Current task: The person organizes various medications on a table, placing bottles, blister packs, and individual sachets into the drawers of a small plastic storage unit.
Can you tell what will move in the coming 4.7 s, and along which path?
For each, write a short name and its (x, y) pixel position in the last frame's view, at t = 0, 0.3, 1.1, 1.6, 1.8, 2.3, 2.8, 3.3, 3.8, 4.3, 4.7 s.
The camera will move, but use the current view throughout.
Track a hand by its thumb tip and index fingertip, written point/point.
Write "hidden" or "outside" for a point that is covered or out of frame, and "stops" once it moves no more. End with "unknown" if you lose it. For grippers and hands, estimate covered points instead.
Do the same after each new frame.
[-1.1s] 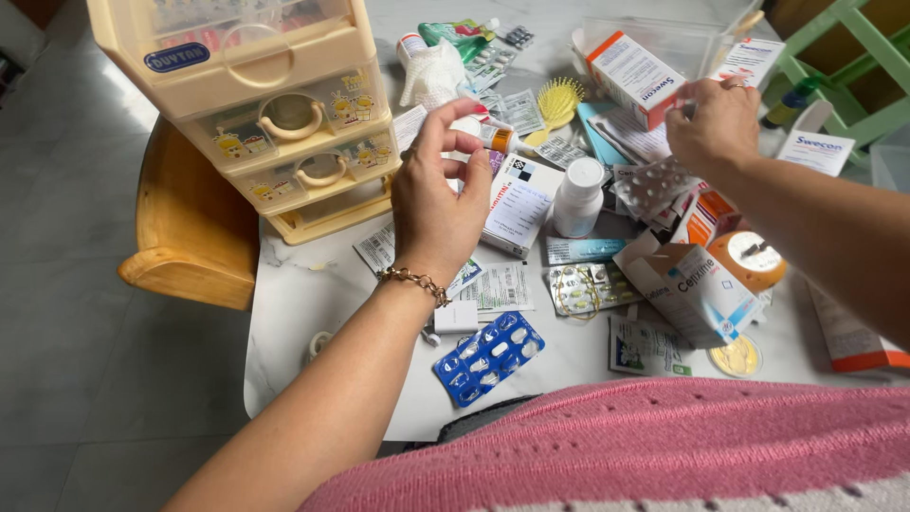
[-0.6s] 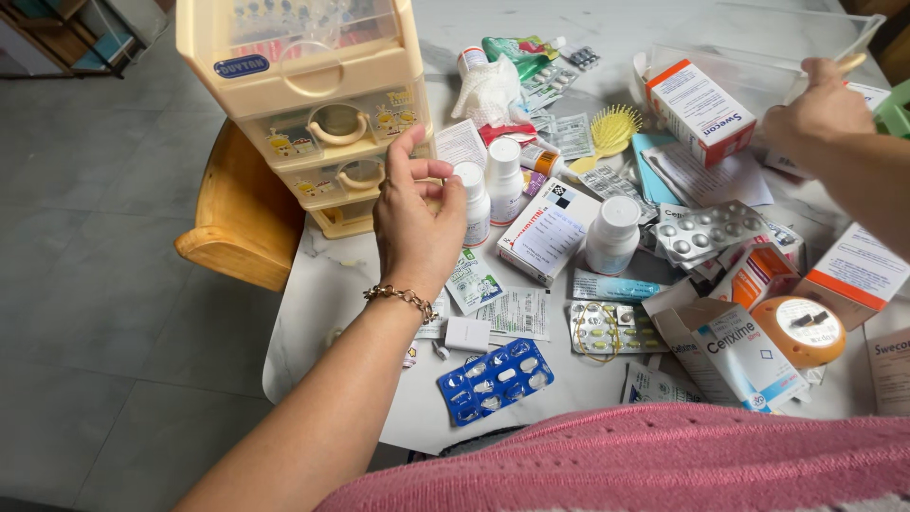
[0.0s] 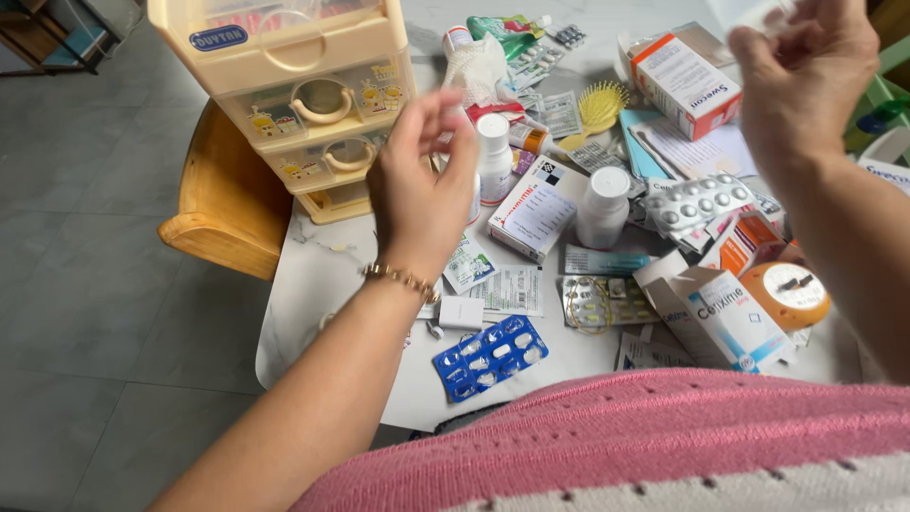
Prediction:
clear plastic drawer with cream handle: (754, 17) (551, 92) (236, 315) (308, 334) (303, 331) (262, 327) stops
white and green sachet: (468, 265) (468, 265) (424, 235) (438, 245) (458, 247) (444, 197) (326, 238) (322, 247) (311, 247) (295, 219) (307, 226)
silvery white sachet with printed text: (382, 264) (382, 264) (382, 264) (382, 264) (382, 264) (382, 264) (382, 264) (414, 248) (339, 210) (284, 272) (296, 280)
blue blister pack: (489, 358) (489, 358) (469, 344) (526, 367) (519, 363) stops
coiled white and purple patterned cord: hidden hidden (368, 270) (411, 291) (417, 299) stops
silver and yellow blister pack bundle: (606, 300) (606, 300) (606, 300) (591, 308) (580, 321) (549, 361) stops
left hand: (469, 129)/(453, 95) (489, 55)/(465, 31) (192, 275)/(170, 273) (267, 299)/(270, 297) (262, 302)/(261, 290) (354, 256)/(325, 220) (333, 226)/(366, 219) (331, 235)/(361, 234) (297, 219)/(350, 223) (300, 203)/(358, 210) (321, 214)/(364, 221)
right hand: (747, 49)/(774, 40) (546, 115)/(582, 108) (415, 303)/(387, 283) (469, 299)/(445, 287) (478, 269)/(478, 245) (455, 216)/(463, 203) (415, 230)/(427, 217) (449, 259)/(453, 218) (411, 202)/(420, 206) (354, 242)/(377, 257) (355, 248)/(375, 263)

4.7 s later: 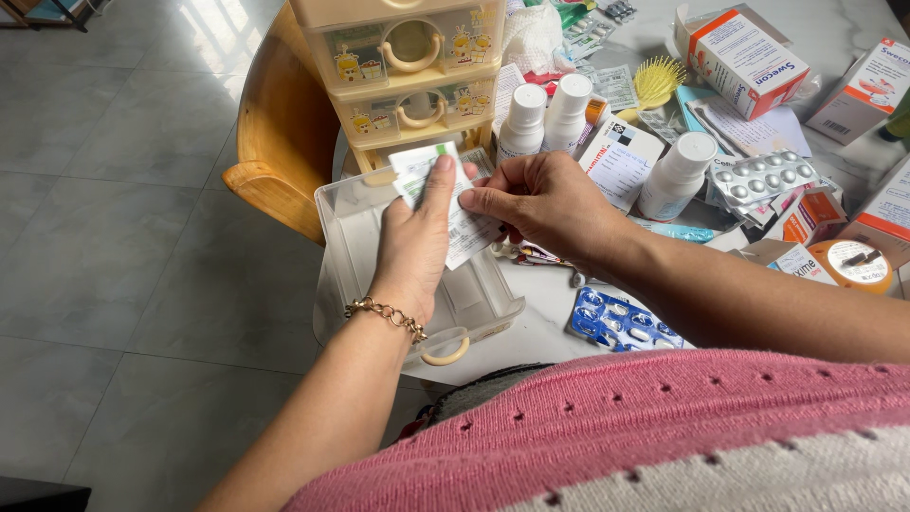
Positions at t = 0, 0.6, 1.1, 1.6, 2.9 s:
white and green sachet: (424, 174) (419, 220) (431, 218) (434, 227) hidden
silvery white sachet with printed text: (464, 216) (434, 242) (441, 219) (414, 189) (516, 161)
left hand: (443, 161)/(470, 175) (432, 223)/(429, 221) (432, 254)/(414, 201) (403, 198)/(399, 189) (506, 188)/(509, 150)
right hand: (468, 199)/(483, 218) (489, 269)/(480, 216) (491, 269)/(478, 225) (488, 277)/(477, 239) (570, 142)/(550, 137)

